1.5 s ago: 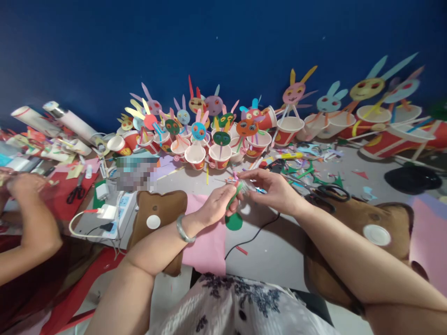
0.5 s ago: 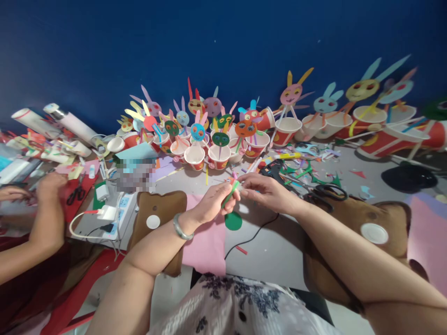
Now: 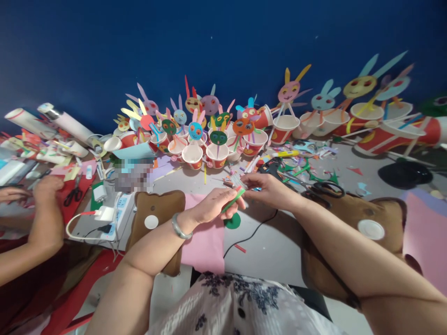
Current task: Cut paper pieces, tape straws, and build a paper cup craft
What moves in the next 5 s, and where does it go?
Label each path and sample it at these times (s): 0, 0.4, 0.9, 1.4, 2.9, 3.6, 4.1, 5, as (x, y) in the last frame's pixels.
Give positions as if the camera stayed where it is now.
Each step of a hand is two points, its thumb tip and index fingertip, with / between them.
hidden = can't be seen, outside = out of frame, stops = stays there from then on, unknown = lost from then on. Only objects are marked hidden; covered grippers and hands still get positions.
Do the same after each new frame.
bunch of colored straws: (233, 201) (239, 213) (239, 214) (239, 214) (226, 194) (224, 196) (225, 197) (225, 205)
roll of clear tape: (239, 181) (236, 188) (234, 191) (237, 198) (246, 190) stops
left hand: (238, 189)/(244, 208) (248, 204)/(248, 224) (248, 204)/(248, 223) (248, 203)/(240, 213) (230, 184)/(230, 195) (228, 179)/(231, 194) (228, 181)/(229, 183) (235, 184)/(229, 189)
right hand: (239, 192)/(240, 189) (240, 195)/(234, 192) (247, 196)/(232, 191) (239, 215)/(234, 202) (241, 194)/(248, 193) (239, 194)/(248, 192) (237, 190)/(249, 189) (239, 191)/(237, 182)

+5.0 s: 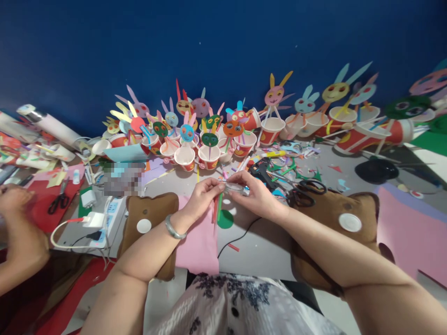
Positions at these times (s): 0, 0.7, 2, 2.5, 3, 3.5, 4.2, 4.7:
bunch of colored straws: (218, 206) (213, 202) hidden (230, 222) (232, 222) (226, 220) (224, 210) (227, 214)
roll of clear tape: (236, 188) (226, 182) hidden (237, 195) (240, 195) (237, 194) (232, 186) (233, 186)
black-handled scissors: (302, 190) (294, 190) (266, 217) (247, 191) (250, 189) (248, 182) (257, 231) (256, 229)
left hand: (226, 185)/(221, 189) (219, 180)/(213, 185) unknown
right hand: (230, 191)/(229, 182) (290, 188)/(299, 190) (266, 221)/(272, 217) (245, 196)/(259, 191) (249, 194)/(264, 189) (248, 189)/(261, 188) (266, 240)/(265, 243) (266, 237)/(266, 245)

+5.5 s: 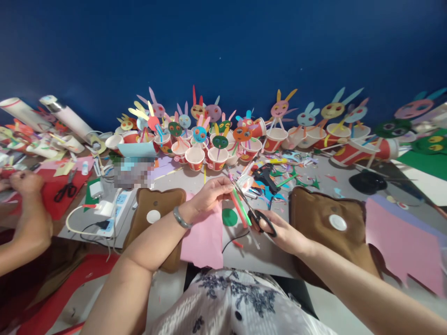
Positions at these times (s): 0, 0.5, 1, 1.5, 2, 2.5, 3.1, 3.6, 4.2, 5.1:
bunch of colored straws: (241, 209) (238, 213) (236, 214) (236, 216) (236, 217) (236, 219) (239, 219) (241, 218) (240, 210) (233, 198)
roll of clear tape: (245, 183) (245, 184) (245, 185) (245, 187) (245, 187) (246, 180) (246, 177) (242, 172) (242, 176) (251, 175)
black-handled scissors: (254, 214) (258, 217) (312, 189) (274, 182) (256, 165) stops
left hand: (236, 186)/(230, 189) (238, 186)/(235, 190) (234, 187)/(232, 188) (237, 189)/(233, 192) (238, 191)/(233, 193) (239, 193)/(233, 196) (239, 193)/(234, 196) (241, 196)/(235, 199) (241, 197)/(239, 196) (230, 176)/(227, 182)
right hand: (261, 221)/(258, 230) (261, 222)/(263, 232) (308, 193)/(323, 197) (293, 185)/(285, 183) (245, 190)/(242, 186) (246, 187)/(246, 189) (244, 181)/(253, 180) (242, 174)/(246, 177) (245, 178)/(247, 181) (249, 177)/(252, 171)

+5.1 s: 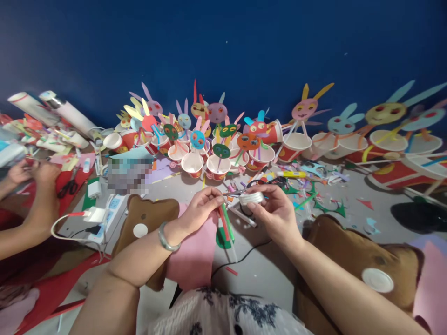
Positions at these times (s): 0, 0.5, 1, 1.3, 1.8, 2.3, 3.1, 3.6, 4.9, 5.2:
bunch of colored straws: (226, 223) (229, 223) (229, 227) (225, 224) (217, 218) (206, 221) (209, 214) (208, 214) hidden hidden
roll of clear tape: (251, 198) (241, 234) (245, 236) (248, 215) (239, 206) (235, 206) (233, 217) (234, 215) (236, 220) (233, 219)
left hand: (225, 197)/(222, 202) (227, 204)/(222, 201) (226, 202)/(224, 198) (225, 198)/(218, 200) (223, 194)/(217, 194) (225, 200)/(225, 197) (228, 222)/(224, 214) (227, 219)/(226, 213) (238, 228)/(228, 216) (233, 227)/(228, 216)
right hand: (248, 202)/(254, 192) (235, 233)/(225, 206) (244, 230)/(225, 204) (250, 206)/(241, 196) (244, 209)/(243, 197) (240, 210)/(241, 196) (235, 219)/(242, 206) (236, 218)/(247, 206) (235, 225)/(239, 216) (237, 219)/(238, 214)

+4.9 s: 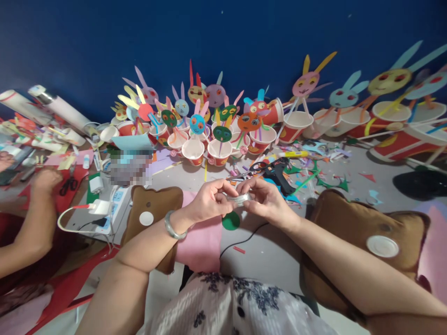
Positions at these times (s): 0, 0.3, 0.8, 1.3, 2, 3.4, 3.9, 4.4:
left hand: (244, 205)/(234, 196) (239, 204)/(234, 197) (237, 202)/(232, 195) stops
right hand: (241, 202)/(244, 195) (243, 197)/(243, 194) (246, 193)/(243, 193) (246, 193)/(244, 194) (246, 189)/(244, 193) (244, 202)/(243, 193) stops

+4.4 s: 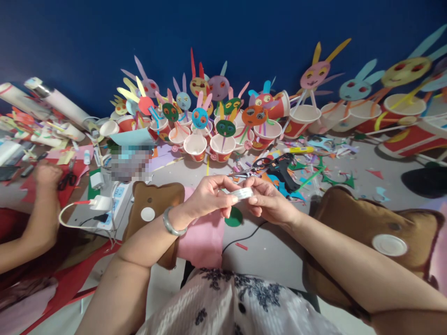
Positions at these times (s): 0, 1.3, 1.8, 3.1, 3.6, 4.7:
roll of clear tape: (242, 194) (239, 182) (239, 182) (240, 198) (242, 202) (242, 201)
right hand: (248, 198)/(247, 190) (245, 190)/(247, 189) (249, 187)/(251, 194) (245, 203)/(249, 194) (243, 208)/(250, 201) (243, 205)/(248, 198)

